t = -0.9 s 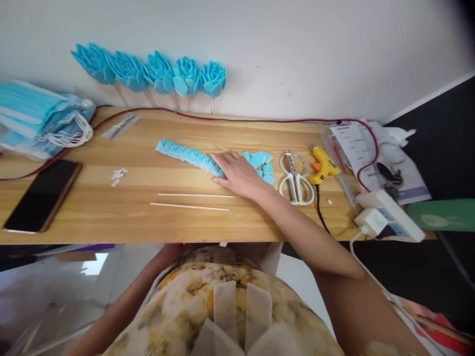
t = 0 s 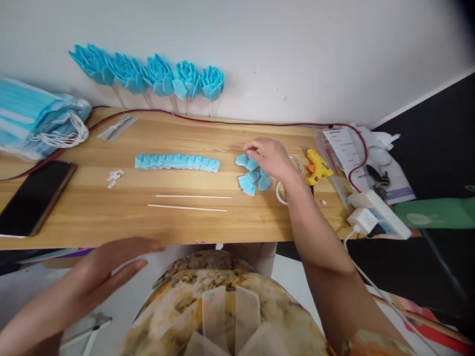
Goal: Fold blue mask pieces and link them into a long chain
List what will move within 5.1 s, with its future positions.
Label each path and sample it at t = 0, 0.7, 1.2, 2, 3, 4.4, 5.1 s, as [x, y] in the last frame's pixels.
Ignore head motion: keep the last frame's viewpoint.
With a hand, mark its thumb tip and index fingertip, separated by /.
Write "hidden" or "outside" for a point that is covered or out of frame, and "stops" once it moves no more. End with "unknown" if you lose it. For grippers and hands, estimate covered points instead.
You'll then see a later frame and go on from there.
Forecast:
folded blue mask petal: [252, 163] [253, 149] [246, 144] [229, 165] [228, 168] [226, 162] [225, 166]
left hand: [142, 262]/[159, 243] [184, 163]/[186, 165] [235, 163]/[234, 160] [228, 169]/[221, 173] [230, 172]/[217, 178] [226, 161]/[218, 171] [224, 168]/[217, 173]
right hand: [249, 151]/[241, 150] [251, 148]/[244, 139] [251, 146]/[249, 135] [236, 160]/[226, 151] [230, 165]/[224, 151] [232, 161]/[233, 169] [230, 169]/[236, 174]

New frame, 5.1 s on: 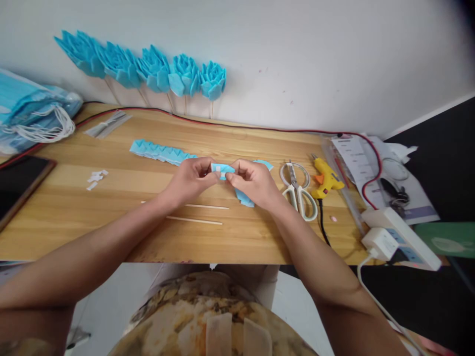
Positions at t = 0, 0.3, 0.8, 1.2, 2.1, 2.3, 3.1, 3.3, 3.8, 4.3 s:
folded blue mask petal: [222, 171] [221, 169] [227, 172] [226, 178] [226, 166] [223, 159] [224, 162] [227, 167] [222, 161] [224, 158]
left hand: [221, 173]/[212, 179] [220, 171]/[210, 179] [226, 171]/[220, 178] [226, 178]/[221, 183] [224, 167]/[217, 174] [221, 161]/[213, 169] [220, 164]/[214, 172] [222, 168]/[218, 175] [216, 162]/[212, 171] [221, 169]/[222, 172]
right hand: [227, 176]/[234, 182] [228, 176]/[226, 179] [232, 165]/[232, 177] [229, 177]/[227, 180] [240, 160]/[232, 175] [232, 167]/[229, 175] [227, 169]/[231, 176] [225, 174]/[233, 180] [228, 170]/[228, 173] [229, 169]/[232, 175]

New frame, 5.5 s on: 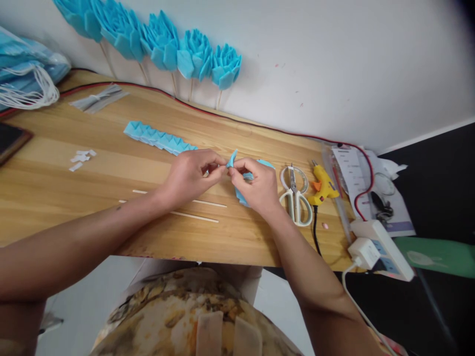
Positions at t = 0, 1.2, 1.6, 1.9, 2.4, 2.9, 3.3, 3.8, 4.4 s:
folded blue mask petal: [232, 159] [230, 151] [228, 152] [233, 149] [232, 150] [234, 147] [231, 163] [227, 166] [223, 171]
short white tape backing strip: [226, 166] [72, 154] hidden hidden hidden hidden hidden hidden hidden
long white tape backing strip: hidden [228, 148] [226, 150] [230, 147] [229, 148] [233, 143] [230, 158] [228, 163] [224, 167]
left hand: [222, 167]/[222, 173] [77, 148]/[57, 156] [90, 124]/[91, 110] [104, 102]/[111, 94] [100, 125]/[99, 130] [230, 154]/[229, 155] [229, 160]/[220, 169] [229, 158]/[218, 167] [227, 163]/[218, 169]
right hand: [232, 171]/[230, 176] [237, 162]/[238, 166] [235, 163]/[236, 168] [238, 161]/[239, 167] [236, 161]/[238, 167] [240, 159]/[240, 167] [247, 157]/[237, 164] [236, 164]/[232, 169] [233, 168]/[230, 173]

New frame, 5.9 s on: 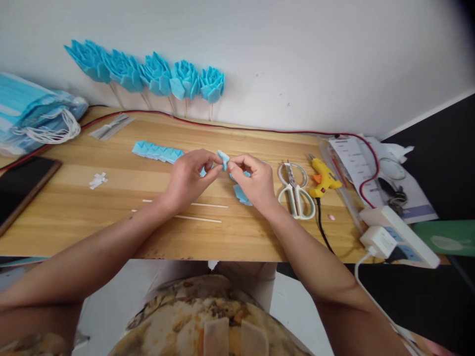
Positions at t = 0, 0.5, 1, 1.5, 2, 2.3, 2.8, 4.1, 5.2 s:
folded blue mask petal: [223, 159] [224, 164] [224, 165] [223, 166] [224, 166] [221, 162] [222, 161] [230, 156] [217, 168]
long white tape backing strip: [224, 158] [224, 160] [225, 161] [223, 163] [224, 162] [220, 161] [221, 160] [204, 151] hidden
left hand: [218, 166]/[221, 166] [218, 168]/[222, 168] [216, 168]/[222, 171] [217, 167]/[217, 175] [219, 167]/[219, 172] [217, 169]/[217, 174] [218, 165]/[217, 170] [202, 149]/[198, 155] [127, 157]/[132, 152]
right hand: [230, 165]/[228, 170] [229, 168]/[225, 173] [229, 169]/[227, 174] [228, 170]/[225, 176] [229, 170]/[226, 176] [229, 170]/[224, 175] [231, 167]/[228, 172] [241, 159]/[239, 163] [226, 168]/[227, 173]

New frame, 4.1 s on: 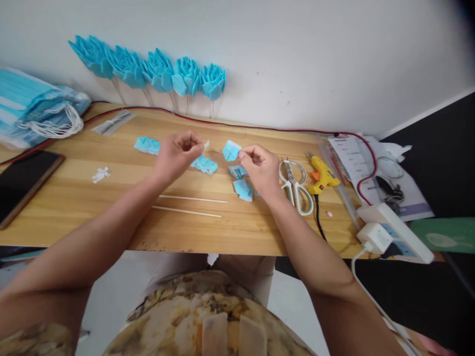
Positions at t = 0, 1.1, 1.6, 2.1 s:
folded blue mask petal: [231, 151] [218, 163] [217, 171] [232, 150]
long white tape backing strip: [206, 145] hidden [82, 181] [82, 181]
left hand: [204, 144]/[200, 150] [131, 150]/[136, 146] [216, 162]/[212, 167] [215, 149]/[217, 156]
right hand: [242, 154]/[240, 159] [227, 163]/[227, 168] [226, 168]/[225, 174] [237, 151]/[238, 156]

